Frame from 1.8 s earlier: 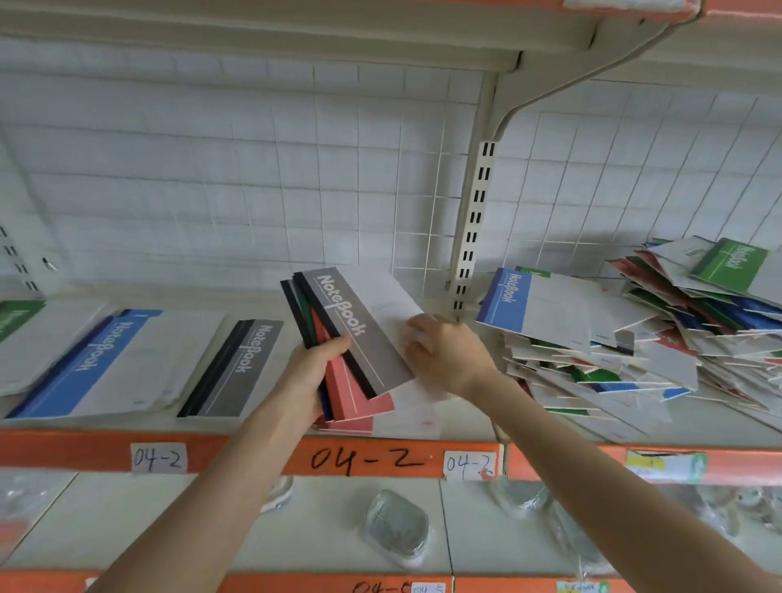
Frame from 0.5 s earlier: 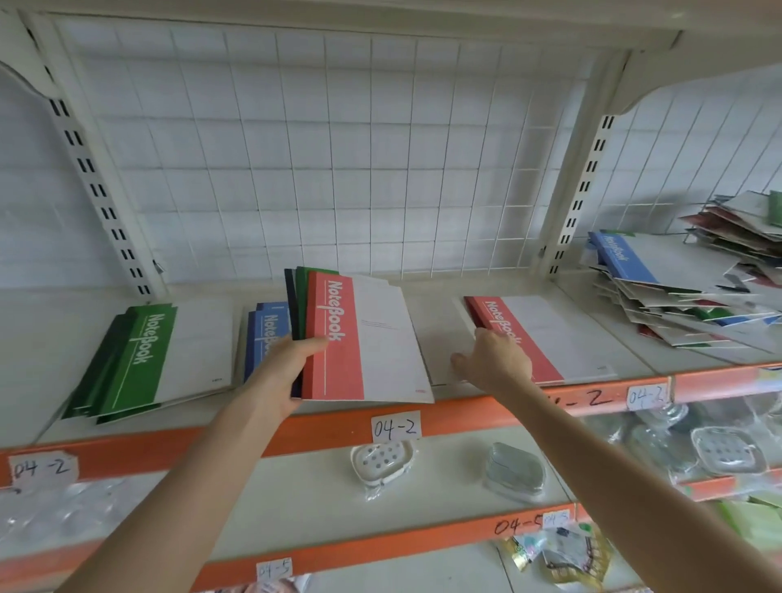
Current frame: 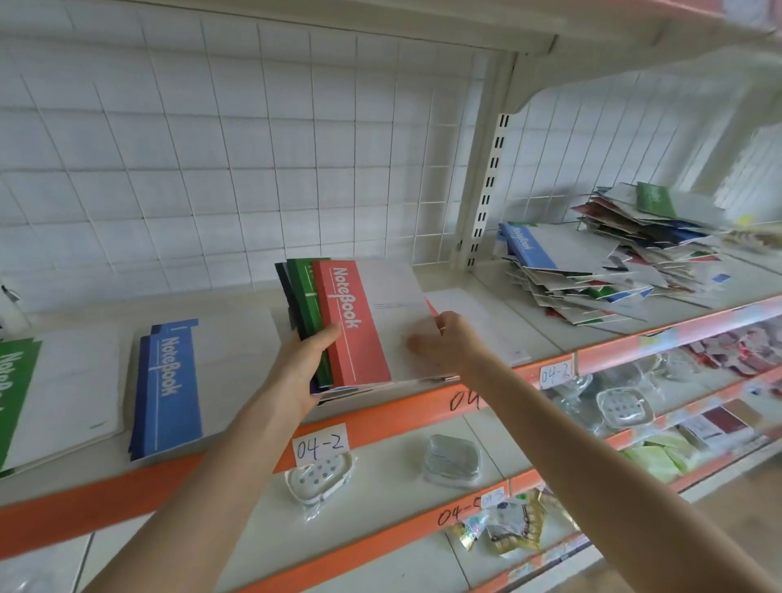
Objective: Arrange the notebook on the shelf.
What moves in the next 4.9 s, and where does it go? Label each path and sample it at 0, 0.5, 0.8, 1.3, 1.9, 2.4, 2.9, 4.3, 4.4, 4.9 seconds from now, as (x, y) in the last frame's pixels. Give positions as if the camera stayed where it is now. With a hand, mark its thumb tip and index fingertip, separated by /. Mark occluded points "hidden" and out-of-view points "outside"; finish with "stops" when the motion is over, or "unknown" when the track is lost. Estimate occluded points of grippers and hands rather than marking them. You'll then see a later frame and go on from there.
red and white notebook: (379, 320) (470, 323) (468, 336) stops
green and white notebook: (308, 300) (382, 313) (365, 313) (310, 327) (244, 341) (122, 369) (66, 383) (31, 400) stops
gray and white notebook: hidden hidden hidden (234, 318) (162, 380) outside outside (366, 338) (369, 343) (356, 345)
blue and white notebook: hidden hidden hidden hidden hidden (24, 521) outside (259, 351) (262, 348) (222, 371)
left hand: (343, 321)/(336, 319) (370, 328)/(361, 308) (348, 335)/(342, 314) (285, 342)/(277, 329) (186, 389)/(180, 374) outside outside (226, 362)/(221, 341) (222, 363)/(218, 345) (198, 389)/(147, 338)
right hand: (408, 340)/(413, 340) (499, 335)/(509, 323) (487, 335)/(497, 323) (344, 338)/(358, 336) (283, 352)/(290, 345) (157, 376)/(185, 353) (84, 390)/(120, 348) (391, 353)/(404, 345) (395, 359)/(410, 353) (324, 347)/(337, 327)

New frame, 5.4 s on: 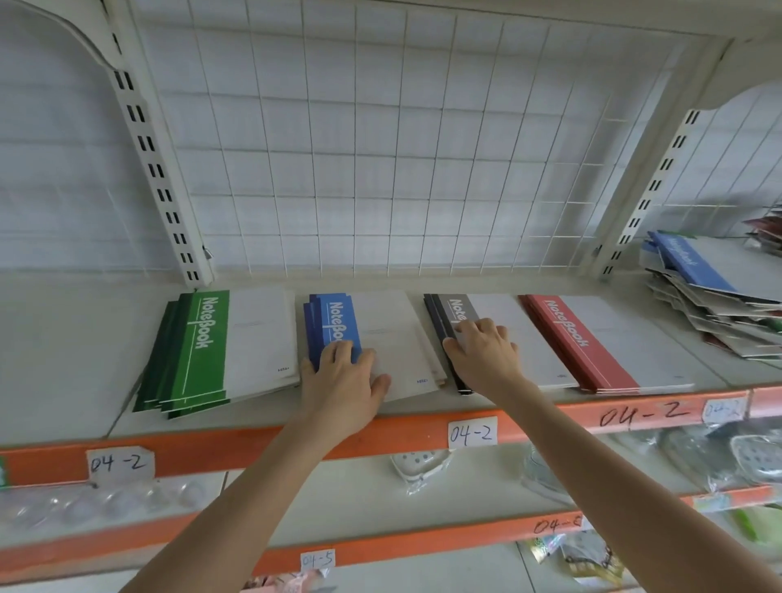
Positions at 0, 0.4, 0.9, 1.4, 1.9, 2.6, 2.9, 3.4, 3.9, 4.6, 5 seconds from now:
blue and white notebook: (721, 265) (721, 265) (721, 265) outside (711, 285) (637, 287) (663, 289) (644, 328) (651, 335) (652, 338) (622, 334)
green and white notebook: hidden hidden hidden (734, 233) (734, 233) (772, 263) (779, 268) (657, 290) (657, 294) (626, 270) (595, 266)
red and white notebook: hidden hidden hidden hidden hidden hidden outside outside outside outside (748, 285)
gray and white notebook: hidden hidden hidden hidden hidden hidden hidden (757, 248) (757, 248) (757, 248) outside
left hand: (384, 370)/(369, 349) (440, 355)/(427, 334) (578, 319)/(556, 298) (655, 303)/(635, 290) (647, 294)/(655, 291) (595, 295)/(575, 284) (614, 296)/(605, 288) (615, 304)/(610, 298) (613, 307)/(616, 297) (618, 279)/(626, 297) (608, 292)/(587, 296)
right hand: (450, 336)/(458, 326) (497, 347)/(507, 335) (647, 301)/(658, 282) (707, 279)/(700, 272) (669, 333)/(646, 314) (700, 282)/(695, 274) (702, 281)/(693, 272) (665, 319)/(638, 313) (715, 271)/(711, 274) (659, 341)/(651, 327) (692, 263)/(684, 253)

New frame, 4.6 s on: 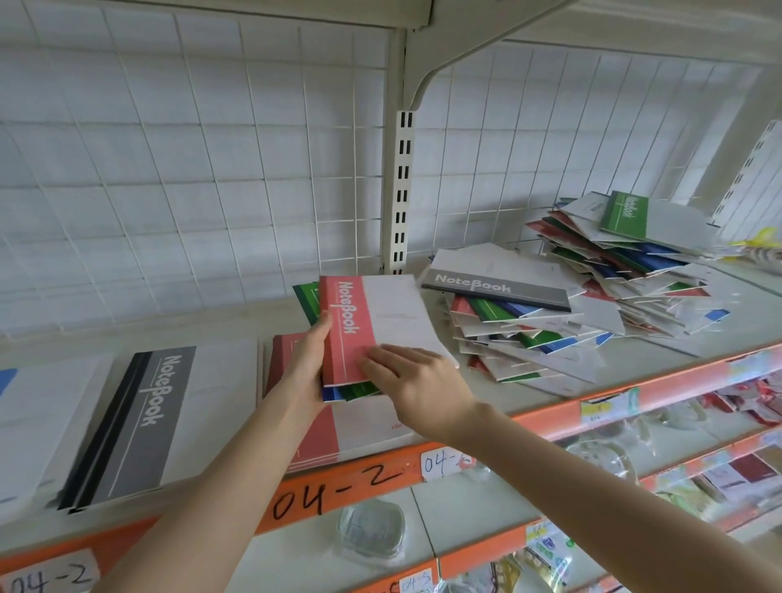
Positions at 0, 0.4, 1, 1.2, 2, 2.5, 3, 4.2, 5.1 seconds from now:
blue and white notebook: (332, 393) (302, 391) (307, 400) (312, 403) (235, 443) (137, 446) outside outside (83, 501)
green and white notebook: (315, 306) (280, 305) (271, 308) (269, 310) (189, 340) (98, 337) outside outside (160, 411)
red and white notebook: (385, 328) (352, 330) (346, 334) (345, 338) (263, 380) (177, 406) (77, 388) (153, 398) (378, 376)
gray and white notebook: (499, 276) (506, 277) (505, 277) (468, 298) (319, 344) (231, 360) (198, 370) hidden hidden
left hand: (337, 313)/(357, 332) (326, 330)/(322, 333) (328, 339)/(321, 334) (331, 341)/(325, 333) (270, 354)/(262, 348) (183, 358)/(188, 351) outside/(37, 372) (6, 404)/outside (163, 411)/(151, 390)
right hand: (388, 382)/(372, 368) (432, 282)/(434, 270) (461, 285)/(461, 279) (412, 271)/(420, 279) (307, 328)/(326, 288) (258, 320)/(288, 285) (229, 371)/(240, 362) (141, 407)/(144, 407) (381, 382)/(403, 355)

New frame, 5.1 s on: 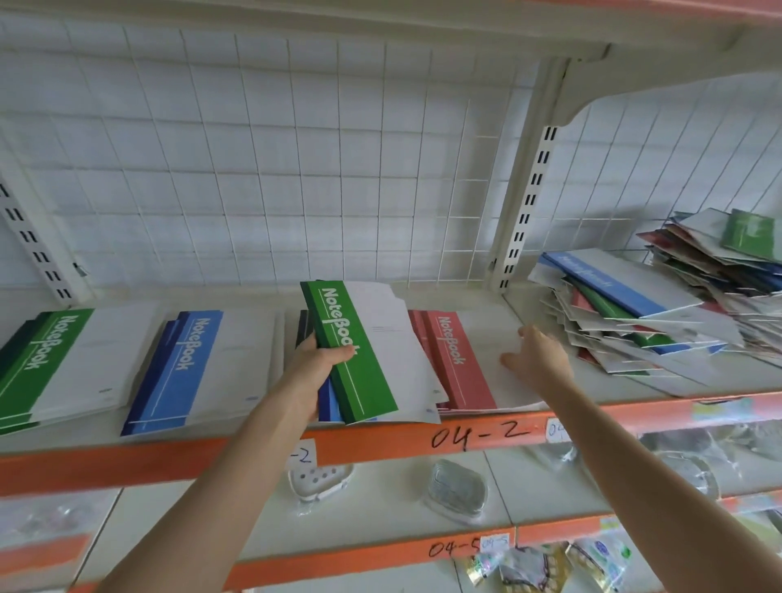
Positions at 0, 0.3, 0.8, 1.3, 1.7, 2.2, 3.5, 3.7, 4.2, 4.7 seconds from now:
blue and white notebook: (328, 401) (308, 419) (166, 419) outside outside outside (237, 355) stops
green and white notebook: (373, 348) (364, 358) (208, 361) (72, 346) (69, 354) (69, 358) (69, 358) (69, 358) hidden hidden
left hand: (359, 351)/(354, 334) (340, 364)/(333, 343) (164, 377)/(186, 372) outside outside outside (254, 357)/(249, 332) (360, 357)/(346, 321) (552, 348)/(533, 310) (568, 291)/(550, 280)
right hand: (505, 358)/(522, 338) (413, 342)/(421, 363) (263, 360)/(273, 354) (122, 356)/(148, 345) (109, 356)/(141, 348) (109, 354)/(138, 348) (346, 345)/(360, 322) (422, 351)/(434, 326) (630, 335)/(640, 329) (617, 295)/(625, 295)

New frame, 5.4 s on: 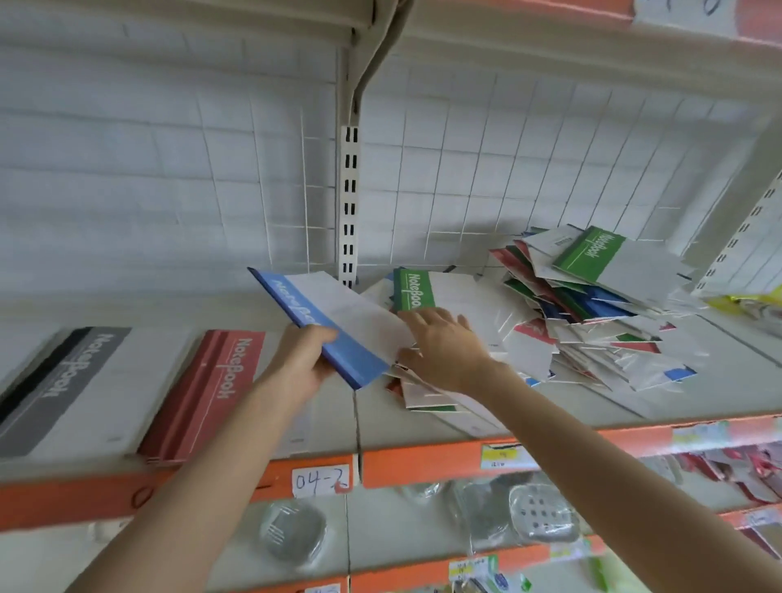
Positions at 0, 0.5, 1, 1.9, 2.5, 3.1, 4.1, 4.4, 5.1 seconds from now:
blue and white notebook: (336, 320) (326, 354) (252, 347) (269, 307) (281, 302) hidden hidden hidden hidden
green and white notebook: (446, 303) (421, 311) (322, 343) (292, 386) (302, 383) (329, 426) (186, 508) outside outside
red and white notebook: hidden (472, 309) (441, 314) (341, 345) (345, 343) (323, 419) (183, 496) outside outside
gray and white notebook: hidden hidden hidden (458, 304) (397, 308) (336, 349) (26, 432) outside outside
blue and white notebook: hidden hidden hidden hidden (473, 307) (463, 306) (163, 417) outside outside
left hand: (335, 336)/(334, 320) (312, 345)/(314, 342) (291, 348)/(295, 340) (315, 339)/(312, 338) (313, 307)/(326, 323) (315, 345)/(310, 343) (119, 419)/(113, 423) outside outside
right hand: (398, 347)/(400, 320) (395, 328)/(389, 314) (383, 330)/(394, 317) (418, 317)/(434, 304) (402, 337)/(397, 327) (439, 320)/(451, 323) (216, 400)/(229, 364) (35, 455)/(39, 455) outside

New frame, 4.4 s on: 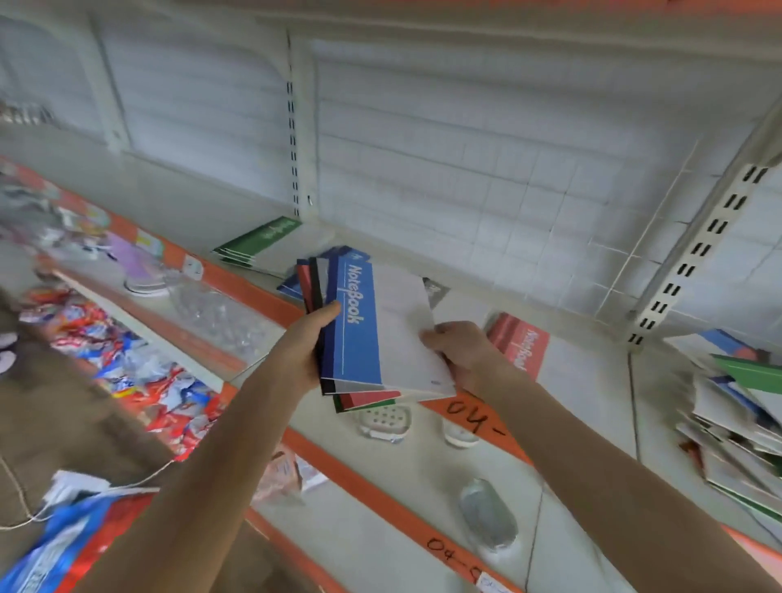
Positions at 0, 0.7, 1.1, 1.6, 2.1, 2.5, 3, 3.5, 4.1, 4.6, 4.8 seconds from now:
blue and white notebook: hidden hidden (227, 179) (314, 198) (334, 214) (320, 201) (368, 248) (410, 272) (343, 257) (225, 232) (204, 223)
green and white notebook: (370, 405) (221, 308) (232, 275) (274, 273) (260, 276) (267, 267) (320, 296) (424, 306) (365, 279) (254, 239) (256, 227)
red and white notebook: (367, 399) (236, 314) (243, 282) (315, 303) (347, 277) (350, 266) (422, 304) (563, 384) (535, 370) stops
gray and white notebook: (319, 300) (270, 272) (281, 240) (349, 259) (417, 309) (435, 320) hidden hidden hidden (432, 323) (432, 323)
blue and white notebook: (389, 326) (352, 272) (349, 283) (343, 278) (337, 273) stops
left hand: (345, 305)/(351, 315) (237, 264)/(245, 265) (247, 233)/(254, 235) (322, 252)/(328, 254) (326, 269)/(336, 269) (318, 262)/(321, 253) (390, 292)/(386, 284) (422, 326)/(430, 307) (366, 289)/(364, 278) (226, 247)/(238, 234) (189, 231)/(197, 215)
right hand: (421, 345)/(417, 346) (379, 281)/(386, 281) (363, 287)/(383, 280) (362, 276)/(364, 281) (429, 337)/(441, 333) (456, 341)/(479, 325) (435, 322)/(445, 340) (578, 410)/(609, 412) (417, 307)/(424, 317) (294, 279)/(303, 269) (293, 258)/(315, 248)

